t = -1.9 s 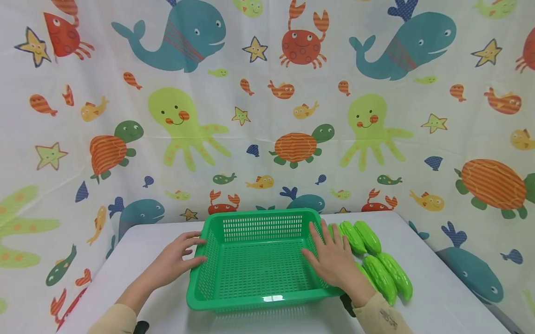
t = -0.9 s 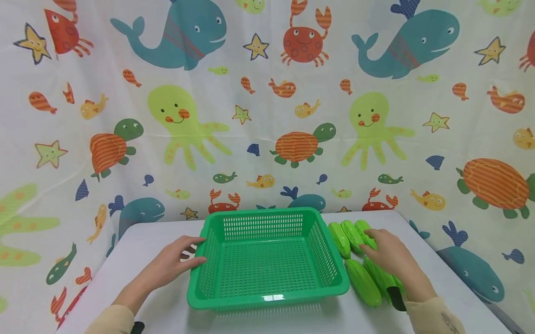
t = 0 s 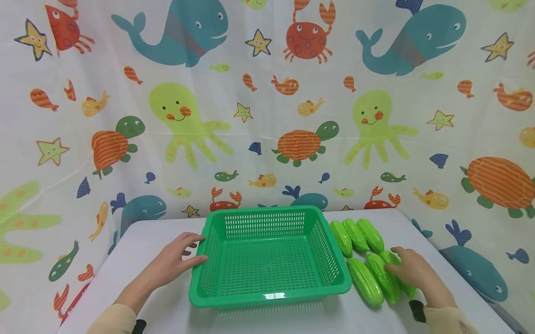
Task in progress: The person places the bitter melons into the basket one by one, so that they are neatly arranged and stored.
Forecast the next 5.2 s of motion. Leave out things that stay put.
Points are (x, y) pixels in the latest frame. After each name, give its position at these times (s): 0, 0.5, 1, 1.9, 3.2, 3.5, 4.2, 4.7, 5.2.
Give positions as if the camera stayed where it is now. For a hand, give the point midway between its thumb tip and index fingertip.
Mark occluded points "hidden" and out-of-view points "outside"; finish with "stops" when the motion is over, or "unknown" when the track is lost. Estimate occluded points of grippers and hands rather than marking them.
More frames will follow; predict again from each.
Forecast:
green bitter melon: (399, 273) (399, 274) (401, 265) (359, 213) (284, 217) (271, 224) (245, 243) (234, 249) (230, 251)
right hand: (385, 260) (388, 265) (394, 258) (353, 207) (277, 212) (263, 219) (235, 239) (225, 245) (222, 250)

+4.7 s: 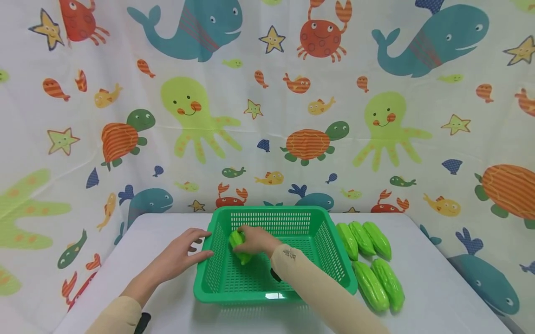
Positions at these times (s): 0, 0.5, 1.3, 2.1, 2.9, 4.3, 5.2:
right hand: (230, 242) (227, 247) (224, 252) (242, 237) (275, 223) (367, 251) (377, 272)

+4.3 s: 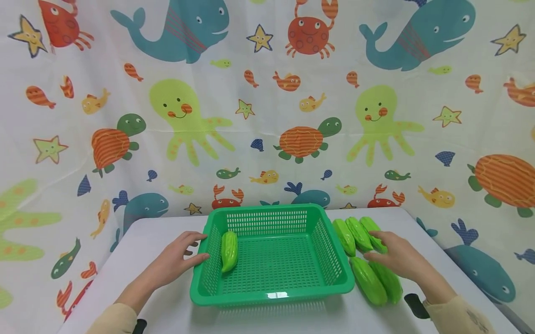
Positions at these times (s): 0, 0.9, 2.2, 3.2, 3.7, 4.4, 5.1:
green bitter melon: (388, 280) (387, 277) (375, 234) (301, 218) (285, 223) (264, 245) (251, 252)
right hand: (363, 247) (374, 268) (366, 225) (294, 208) (276, 213) (251, 236) (239, 245)

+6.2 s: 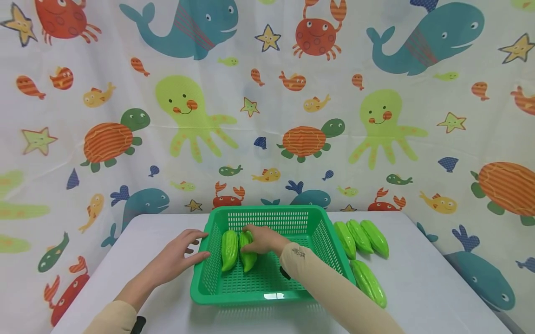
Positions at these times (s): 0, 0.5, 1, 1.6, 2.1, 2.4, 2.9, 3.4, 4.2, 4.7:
green bitter melon: (369, 283) (369, 283) (369, 283) (369, 283) (369, 283) (369, 283) (367, 281) (367, 281) (376, 259) (363, 227)
right hand: (236, 242) (236, 241) (250, 227) (314, 216) (355, 236) (359, 254) (359, 276) (355, 278) (368, 253) (356, 221)

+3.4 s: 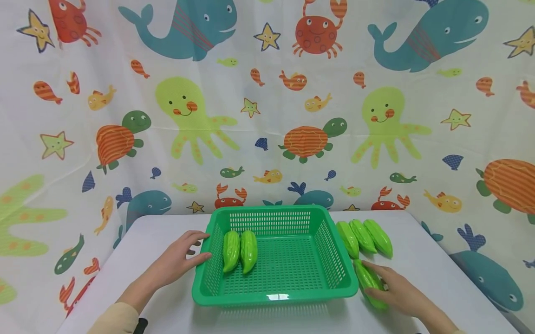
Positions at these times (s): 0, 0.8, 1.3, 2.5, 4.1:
green bitter melon: (371, 285) (382, 263) (369, 230) (298, 221) (272, 249)
right hand: (359, 279) (371, 253) (359, 221) (287, 213) (257, 245)

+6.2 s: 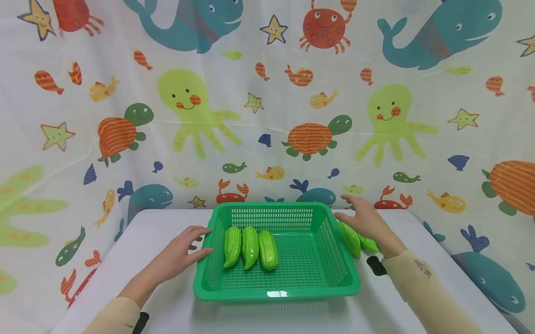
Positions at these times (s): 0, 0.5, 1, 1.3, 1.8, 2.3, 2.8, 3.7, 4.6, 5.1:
green bitter melon: (381, 236) (381, 236) (381, 236) (381, 236) (380, 235) (380, 234) (384, 225) (353, 201) (324, 213) (319, 212)
right hand: (334, 207) (381, 222) (388, 235) (382, 233) (375, 233) (375, 234) (377, 222) (346, 199) (317, 211) (310, 211)

